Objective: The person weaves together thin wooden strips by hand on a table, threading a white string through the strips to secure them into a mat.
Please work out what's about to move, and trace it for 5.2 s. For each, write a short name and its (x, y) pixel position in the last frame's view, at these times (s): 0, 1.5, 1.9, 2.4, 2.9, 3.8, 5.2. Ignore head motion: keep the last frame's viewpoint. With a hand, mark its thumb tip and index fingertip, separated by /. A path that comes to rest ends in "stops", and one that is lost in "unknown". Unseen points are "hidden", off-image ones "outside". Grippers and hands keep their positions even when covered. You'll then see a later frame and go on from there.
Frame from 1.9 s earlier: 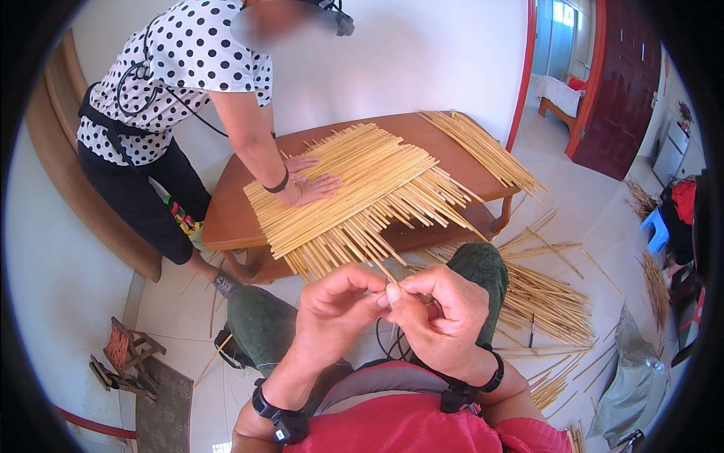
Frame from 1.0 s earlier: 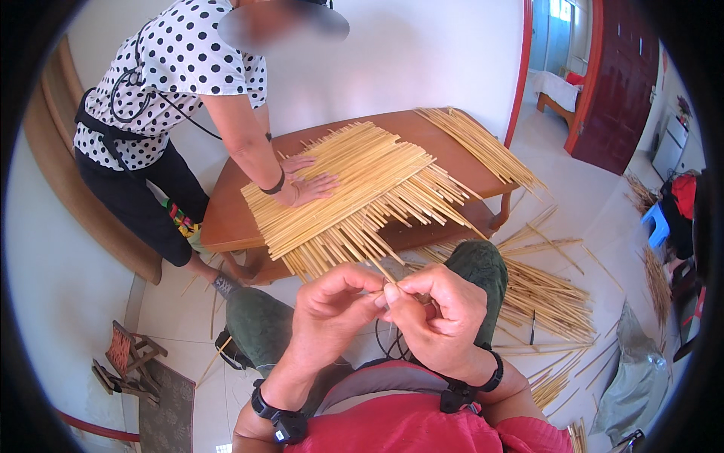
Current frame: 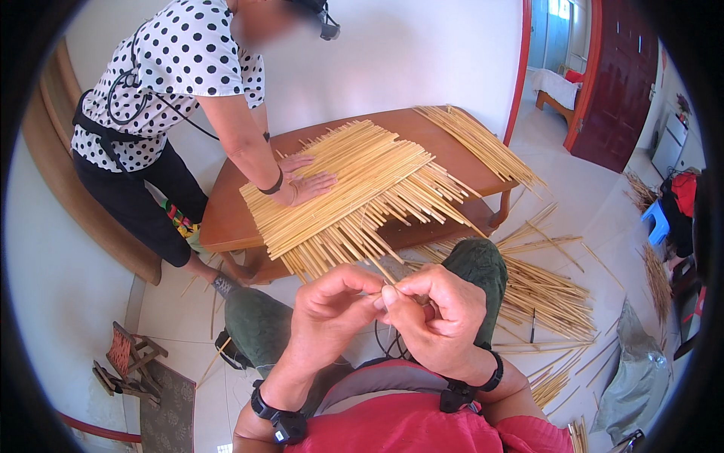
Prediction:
metal sewing needle: (381, 293) (355, 290) (361, 302) (351, 307) (343, 306) (346, 297) (357, 296)
thin white string: (397, 334) (387, 344) (387, 336) (371, 339) (368, 337) (366, 337) hidden
left hand: (382, 296)/(384, 291) (359, 297)/(355, 299) (362, 309)/(363, 303) (351, 312)/(351, 302) (336, 311)/(340, 298) (340, 295)/(341, 288) (352, 307)/(355, 299)
right hand: (384, 292)/(396, 295) (453, 431)/(425, 437) (367, 291)/(365, 290) (357, 303)/(357, 300) (359, 310)/(359, 306) (352, 301)/(352, 302) unknown

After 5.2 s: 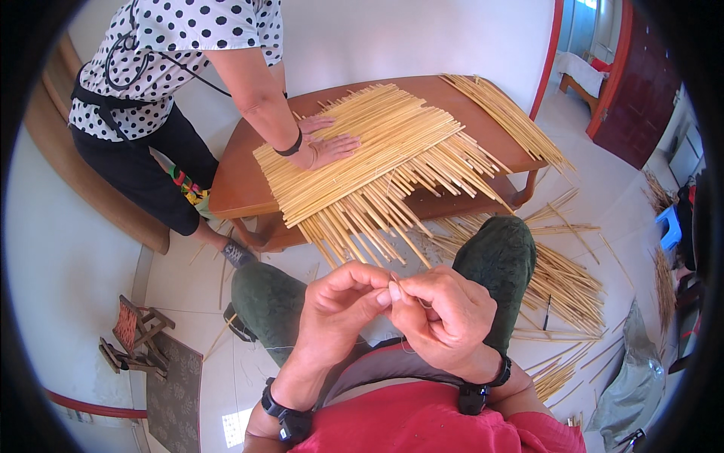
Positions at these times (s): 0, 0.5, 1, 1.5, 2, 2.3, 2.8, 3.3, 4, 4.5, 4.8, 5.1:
metal sewing needle: (393, 280) (392, 282) (392, 282) (393, 282) (393, 282) (390, 286) (375, 278) (390, 266) (399, 275) stops
thin white string: hidden (406, 343) (406, 343) (407, 342) (408, 342) (406, 342) (410, 347) (411, 331) (424, 349) stops

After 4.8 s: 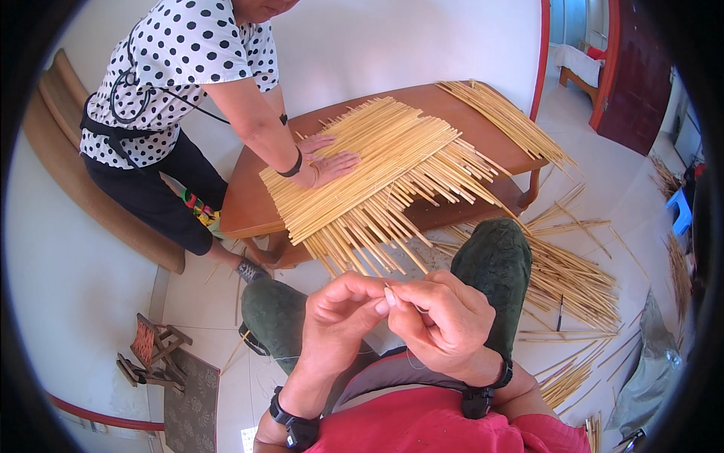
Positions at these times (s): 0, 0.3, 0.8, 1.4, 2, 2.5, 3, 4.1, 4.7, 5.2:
metal sewing needle: (386, 288) (386, 288) (386, 287) (391, 285) (396, 284) (395, 284) (395, 281) (376, 208) (367, 189) (379, 177)
thin white string: (409, 357) (410, 357) (407, 350) (409, 345) (407, 342) (406, 339) (407, 341) (377, 221) (377, 157) (380, 148)
left hand: (385, 303)/(386, 293) (387, 304)/(387, 295) (387, 300)/(389, 292) (392, 300)/(393, 290) (393, 300)/(394, 291) (394, 299)/(394, 291) (397, 298)/(396, 290) (376, 217)/(376, 215) (367, 192)/(364, 194) (379, 183)/(378, 180)
right hand: (389, 295)/(398, 286) (391, 296)/(398, 286) (392, 296)/(397, 283) (397, 290)/(401, 281) (403, 285)/(404, 283) (402, 284)/(404, 280) (403, 290)/(402, 277) (453, 367)/(423, 371) (390, 217)/(378, 227) (401, 192)/(387, 202)

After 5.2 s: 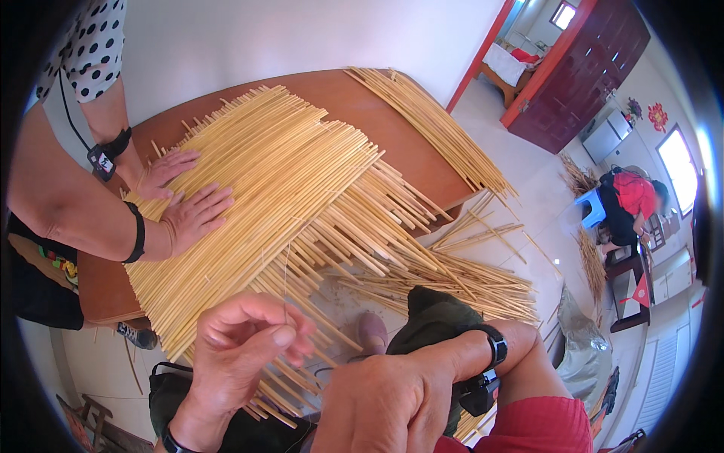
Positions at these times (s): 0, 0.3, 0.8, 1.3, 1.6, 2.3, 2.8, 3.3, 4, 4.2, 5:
metal sewing needle: (285, 314) (282, 306) (269, 296) (229, 287) (241, 293) (257, 286) (271, 286) (269, 301) (249, 316) (256, 332) (275, 334)
thin white string: (286, 283) (291, 279) (297, 375) (283, 354) (294, 359) (288, 340) (289, 354) (292, 371) (312, 426) (323, 435) (331, 438)
left hand: (287, 329)/(284, 320) (285, 320)/(284, 313) (272, 312)/(269, 304) (240, 309)/(232, 296) (251, 309)/(249, 302) (261, 305)/(268, 297) (275, 307)/(282, 296) (272, 318)/(285, 308) (254, 341)/(268, 316) (262, 357)/(277, 332) (276, 356)/(295, 335)
right hand: outside outside (311, 402)/(303, 408) (263, 306)/(269, 309) (259, 319)/(263, 320) (279, 303)/(281, 292) (285, 311)/(286, 304) (283, 321)/(280, 317) (287, 360)/(292, 370) (295, 372)/(302, 384) (309, 378)/(318, 395)

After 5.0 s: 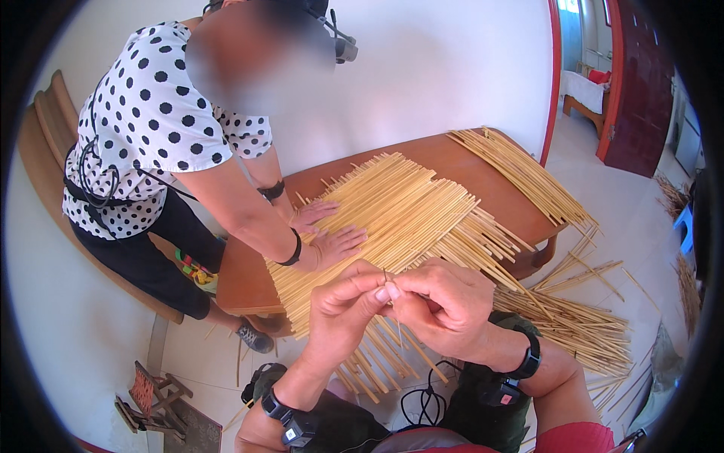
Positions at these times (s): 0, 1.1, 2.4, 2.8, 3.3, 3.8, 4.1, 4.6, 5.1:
right hand: (397, 289)/(397, 282) (396, 289)/(399, 282) (395, 292)/(397, 284) (394, 290)/(397, 284) (395, 291)/(396, 285) (394, 290)/(395, 283) (393, 288)/(393, 282) (389, 282)/(390, 278) (384, 288)/(383, 292)

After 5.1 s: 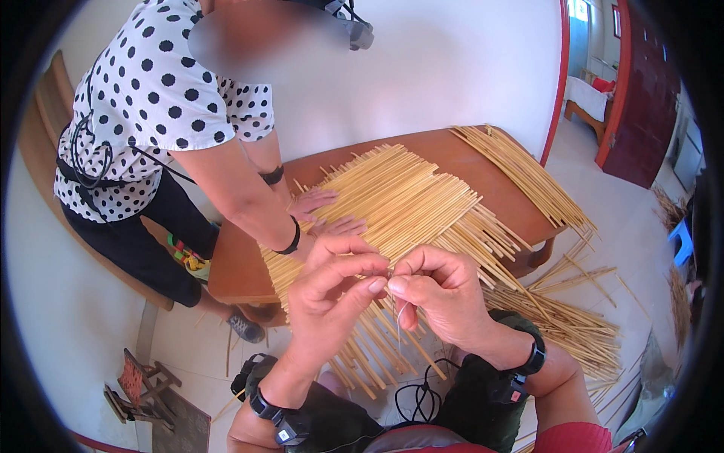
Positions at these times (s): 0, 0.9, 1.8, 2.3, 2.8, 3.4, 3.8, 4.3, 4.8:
metal sewing needle: (387, 275) (384, 270) (384, 276) (366, 273) (375, 270) (379, 258) (362, 252) (384, 282) (369, 279)
thin white string: (399, 316) (397, 316) (398, 313) (397, 305) (401, 297) (421, 296) (415, 299) (407, 304) (402, 305)
left hand: (381, 279)/(385, 265) (366, 269)/(375, 263) (387, 293)/(387, 283) (374, 288)/(373, 283) (384, 277)/(381, 281) (384, 268)/(383, 262) (374, 270)/(370, 251) (385, 291)/(367, 263) (370, 287)/(362, 273)
right hand: (394, 281)/(393, 285) (392, 281)/(391, 285) (394, 279)/(387, 274) (419, 385)/(425, 379) (475, 431)/(449, 419) (407, 260)/(404, 261) (401, 271)/(400, 270) (388, 276)/(384, 276) (387, 282)/(387, 271)

